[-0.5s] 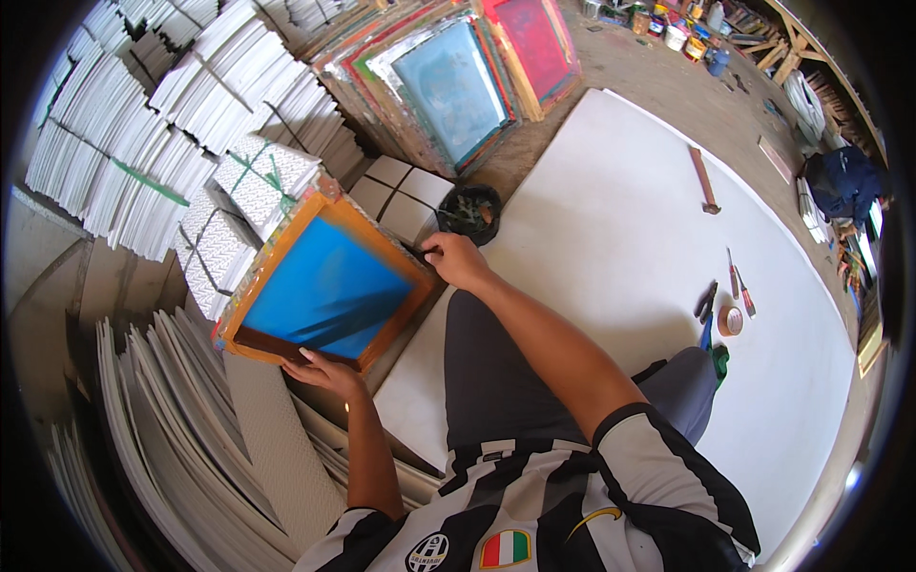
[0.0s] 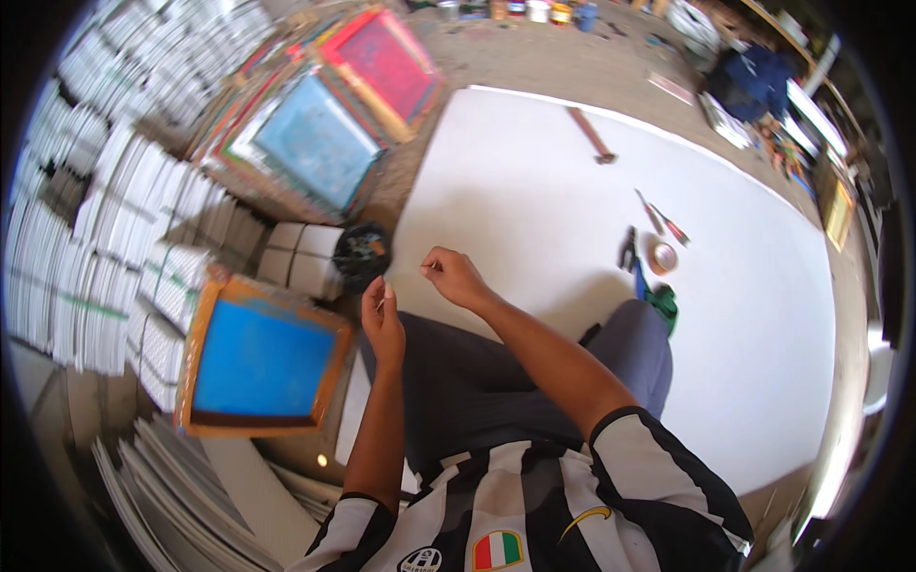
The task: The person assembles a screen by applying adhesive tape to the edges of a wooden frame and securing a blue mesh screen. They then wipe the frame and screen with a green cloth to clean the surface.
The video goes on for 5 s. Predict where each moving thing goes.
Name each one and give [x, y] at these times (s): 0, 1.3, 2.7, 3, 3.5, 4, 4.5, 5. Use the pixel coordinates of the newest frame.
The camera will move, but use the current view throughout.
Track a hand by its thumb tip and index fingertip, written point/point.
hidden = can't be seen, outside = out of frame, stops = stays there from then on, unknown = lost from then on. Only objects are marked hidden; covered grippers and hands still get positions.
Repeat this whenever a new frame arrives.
hammer with wooden handle: [591, 136] [591, 136] [591, 136] [591, 136] [589, 136] [579, 201] [550, 273] [531, 294]
screwdriver with brown handle: [650, 213] [650, 213] [643, 212] [658, 223] [604, 158] [559, 203] [544, 252] [536, 277]
screwdriver with red handle: [671, 226] [671, 226] [671, 226] [669, 222] [610, 156] [567, 198] [553, 247] [537, 265]
black hand tool: [627, 247] [601, 254] [592, 256] [592, 254] [590, 256] [568, 264] [540, 280] [518, 294]
blue utility knife: [638, 277] [634, 274] [588, 260] [588, 259] [583, 262] [564, 269] [532, 282] [503, 280]
left hand: [386, 292]/[380, 281] [597, 282]/[581, 258] [582, 253]/[578, 266] [583, 253]/[578, 266] [590, 261]/[582, 274] [562, 262]/[559, 270] [530, 269]/[523, 277] [515, 271]/[517, 285]
right hand: [419, 267]/[427, 271] [622, 295]/[634, 288] [640, 230]/[646, 227] [662, 234]/[668, 231] [607, 176]/[610, 169] [568, 220]/[564, 212] [542, 267]/[552, 272] [527, 277]/[528, 284]

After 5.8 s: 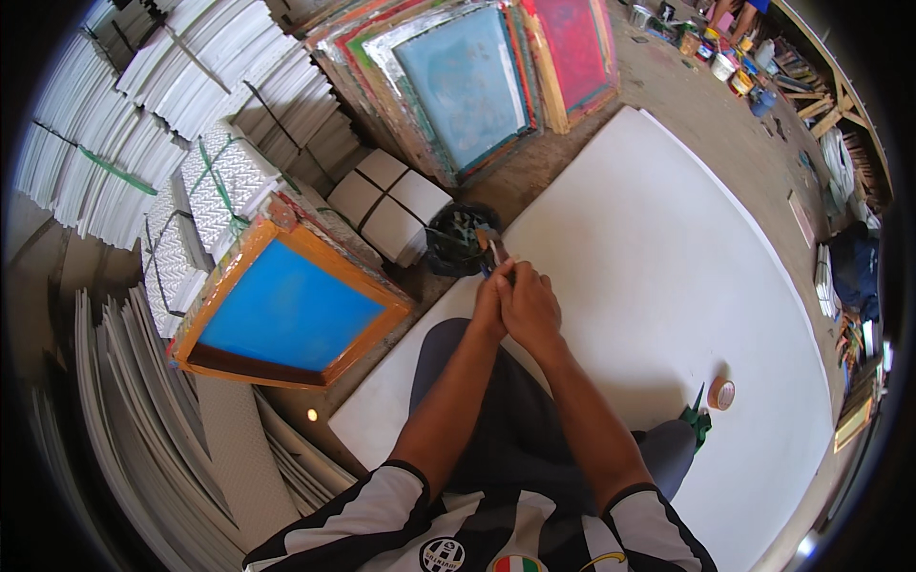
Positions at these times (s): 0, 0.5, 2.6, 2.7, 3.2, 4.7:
hammer with wooden handle: [488, 243] [371, 192] [377, 173] stops
screwdriver with red handle: [499, 257] [411, 206] hidden hidden hidden hidden
roll of brown tape: [721, 392] [721, 392] [702, 366] [690, 363] [659, 334] [361, 212]
green cloth: [697, 420] [697, 420] [697, 420] [697, 420] [678, 377] [398, 180]
left hand: [503, 262]/[516, 264] [398, 189]/[395, 201] [684, 370]/[671, 370] [686, 368]/[670, 371] [646, 339]/[634, 334] [381, 211]/[390, 221]
right hand: [495, 283]/[514, 268] [412, 221]/[420, 202] [683, 385]/[693, 372] [672, 385]/[687, 368] [678, 373]/[682, 367] [425, 207]/[427, 194]

